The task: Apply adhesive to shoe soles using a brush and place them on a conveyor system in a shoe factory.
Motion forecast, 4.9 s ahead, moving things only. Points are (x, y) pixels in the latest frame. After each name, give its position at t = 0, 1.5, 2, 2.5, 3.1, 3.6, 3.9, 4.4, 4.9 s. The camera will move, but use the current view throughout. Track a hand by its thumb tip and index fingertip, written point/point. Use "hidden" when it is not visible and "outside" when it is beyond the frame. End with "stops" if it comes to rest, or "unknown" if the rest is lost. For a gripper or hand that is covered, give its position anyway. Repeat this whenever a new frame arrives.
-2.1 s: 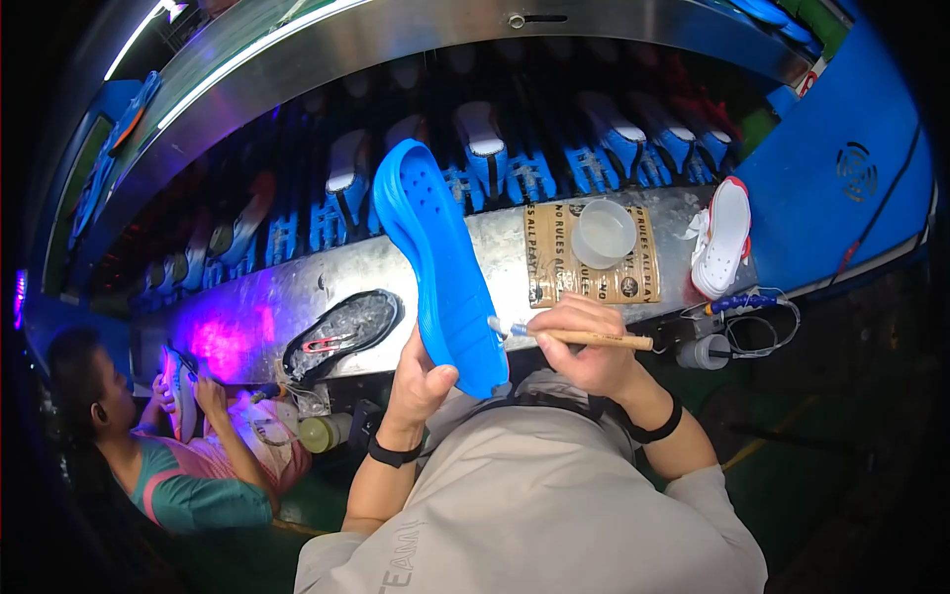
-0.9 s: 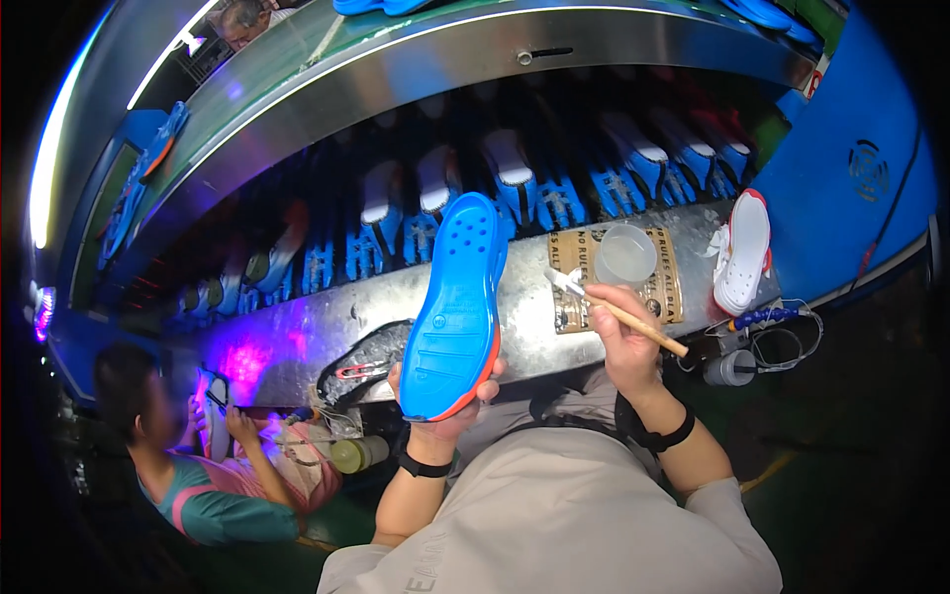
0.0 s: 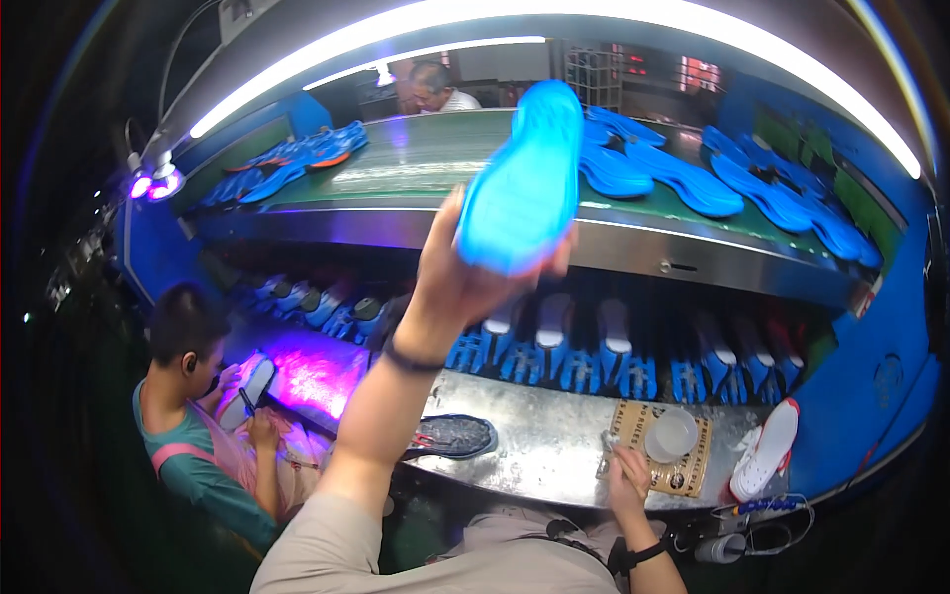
wooden-handled glue brush: (623, 463) (621, 479) (612, 464) (612, 458) (692, 446) (696, 435) (690, 446) (639, 471) (645, 455)
blue shoe sole: (524, 181) (490, 127) stops
blue shoe sole: (272, 183) (248, 172) (300, 223) (427, 331) (553, 499) (553, 484) (558, 481) (555, 480) (550, 484)
left hand: (469, 177)/(559, 196) (261, 188)/(255, 192) unknown
right hand: (613, 462)/(614, 450) (607, 474)/(609, 461) (592, 461)/(593, 448) (592, 455)/(596, 442) (673, 436)/(672, 435) (679, 430)/(678, 431) (668, 440)/(668, 435) (618, 465)/(616, 460) (629, 448)/(629, 441)

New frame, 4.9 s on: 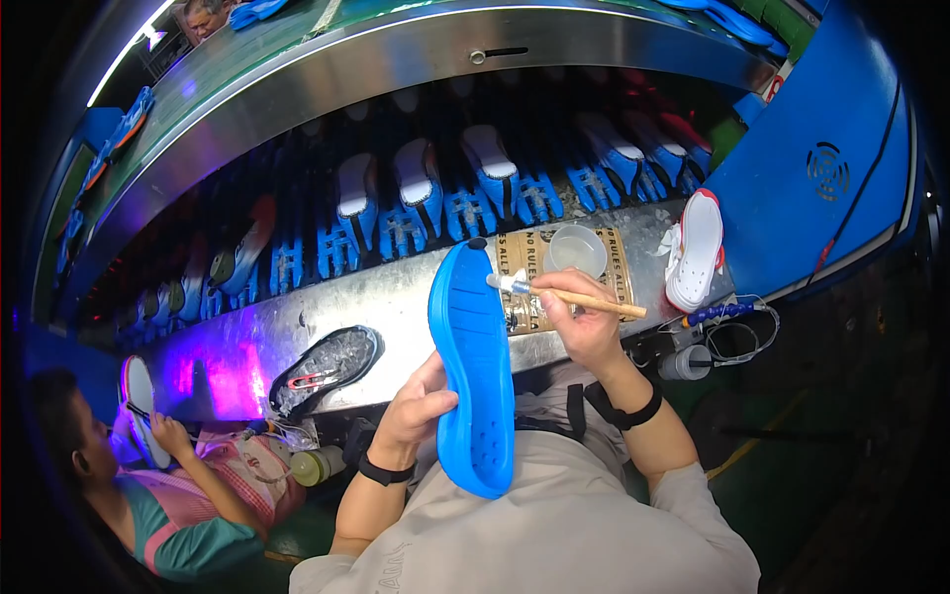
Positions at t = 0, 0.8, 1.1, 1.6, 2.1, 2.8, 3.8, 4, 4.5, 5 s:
wooden-handled glue brush: (568, 297) (566, 318) (569, 309) (558, 345) (560, 374) (575, 323) (514, 317) (512, 315) (517, 323) (520, 330)
blue shoe sole: (472, 368) (465, 365) (464, 362) (455, 353) (446, 350) (382, 340) (329, 85) (305, 16) stops
left hand: (457, 397)/(472, 342) (451, 394)/(465, 337) (452, 395)/(464, 337) (442, 393)/(457, 331) (435, 389)/(448, 327) (351, 347)/(417, 323) (161, 156)/(278, 92) (258, 68)/(311, 55) (266, 47)/(275, 55) (168, 107)/(157, 111)
right hand: (544, 295)/(540, 285) (542, 317)/(535, 307) (540, 318)/(530, 309) (528, 349)/(522, 343) (529, 381)/(523, 377) (552, 322)/(543, 308) (506, 316)/(501, 302) (506, 317)/(500, 303) (504, 321)/(498, 307) (505, 329)/(498, 316)

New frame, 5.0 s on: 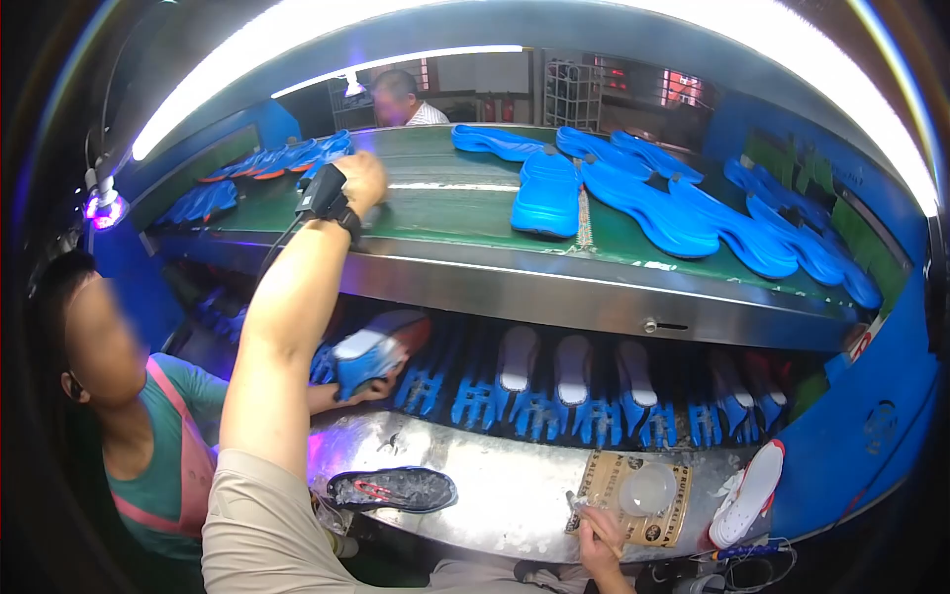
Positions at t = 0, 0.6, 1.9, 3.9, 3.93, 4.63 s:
wooden-handled glue brush: (594, 527) (579, 521) (572, 520) (595, 551) (594, 552) (590, 569)
blue shoe sole: (335, 151) (312, 155) (451, 326) (516, 518) (517, 517) (506, 503)
left hand: (360, 176)/(347, 171) (292, 173)/(289, 156) (418, 371)/(423, 335) (491, 573)/(514, 512) (490, 572)/(514, 512) (476, 566)/(500, 505)
right hand: (581, 523)/(581, 511) (568, 522)/(571, 510) (563, 518)/(563, 510) (570, 544)/(568, 540) (570, 546)/(567, 542) (565, 565)/(561, 560)

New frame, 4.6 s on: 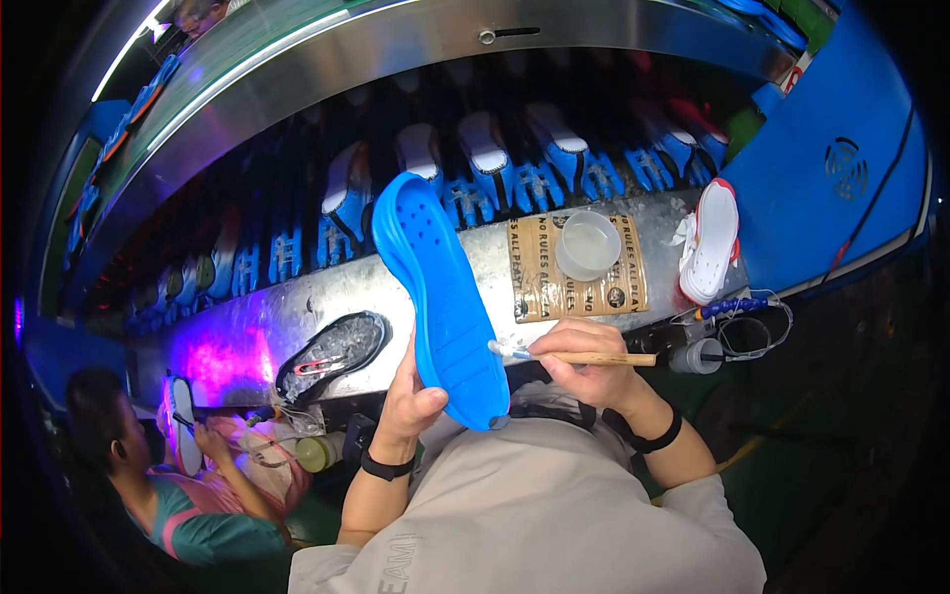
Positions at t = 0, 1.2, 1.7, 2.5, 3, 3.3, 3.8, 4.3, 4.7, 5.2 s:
wooden-handled glue brush: (576, 356) (579, 373) (571, 322) (541, 306) (541, 305) (535, 297) (532, 311) (520, 375) (536, 389) (555, 337)
blue shoe sole: (441, 301) (429, 300) (395, 299) (284, 26) outside stops
left hand: (443, 395)/(449, 312) (430, 386)/(445, 310) (329, 346)/(419, 309) (172, 65)/(268, 12) (278, 3)/(299, 6) (339, 67)/(366, 59) (539, 405)/(543, 407) (467, 358)/(486, 345) (487, 359)/(506, 347) (508, 325)/(528, 322)
right hand: (545, 359)/(538, 354) (546, 383)/(537, 377) (547, 314)/(544, 294) (529, 307)/(524, 292) (530, 303)/(525, 289) (528, 296)/(521, 282) (519, 301)/(511, 286) (504, 362)/(486, 361) (510, 395)/(505, 376) (557, 338)/(533, 302)

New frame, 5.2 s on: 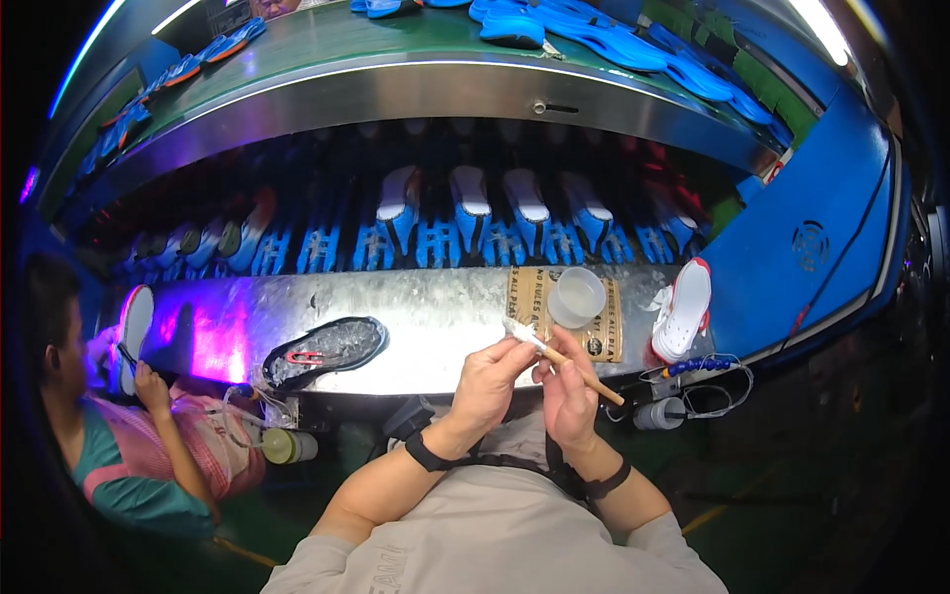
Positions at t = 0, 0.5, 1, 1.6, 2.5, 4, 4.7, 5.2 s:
wooden-handled glue brush: (564, 362) (595, 286) (541, 199) (503, 206) (528, 190) (516, 207) (559, 311) (542, 361)
left hand: (526, 346)/(542, 348) (536, 286)/(538, 292) (491, 244)/(452, 225) (498, 242)/(458, 222) (499, 234)/(462, 220) (501, 238)/(469, 219) (468, 278)/(476, 276) (464, 356)/(474, 350)
right hand: (568, 361)/(548, 331) (579, 280)/(560, 264) (520, 199)/(513, 199) (489, 208)/(484, 200) (505, 187)/(503, 195) (503, 205)/(500, 197) (564, 305)/(540, 299) (536, 366)/(516, 345)

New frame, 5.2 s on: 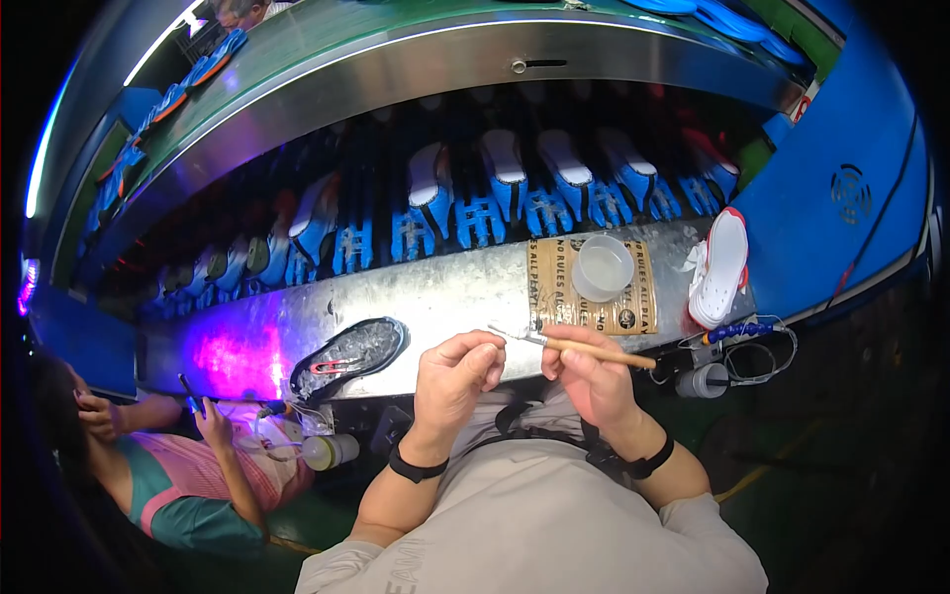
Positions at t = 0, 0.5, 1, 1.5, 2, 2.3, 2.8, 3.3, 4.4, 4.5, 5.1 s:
wooden-handled glue brush: (576, 347) (585, 389) (577, 364) (548, 364) (537, 364) (540, 358) (556, 340) (570, 327) (647, 277) (654, 258) (634, 256)
blue shoe sole: hidden hidden (113, 173) (113, 173) (143, 149) (155, 143) (363, 318) (480, 364) (425, 405) (431, 394) (431, 344)
left hand: (487, 349)/(500, 340) (481, 347)/(493, 342) (476, 324)/(472, 331) (168, 155)/(134, 143) (151, 166)/(143, 189) (141, 200)/(132, 196) (279, 240)/(288, 252) (461, 386)/(476, 352) (368, 415)/(438, 404) (379, 411)/(440, 391) (429, 419)/(447, 345)
right hand: (569, 354)/(545, 331) (550, 383)/(537, 373) (552, 360)/(542, 338) (530, 353)/(523, 338) (520, 360)/(515, 345) (523, 354)/(515, 338) (541, 338)/(536, 325) (556, 321)/(550, 309) (624, 267)/(614, 269) (632, 250)/(623, 258) (611, 258)/(610, 259)

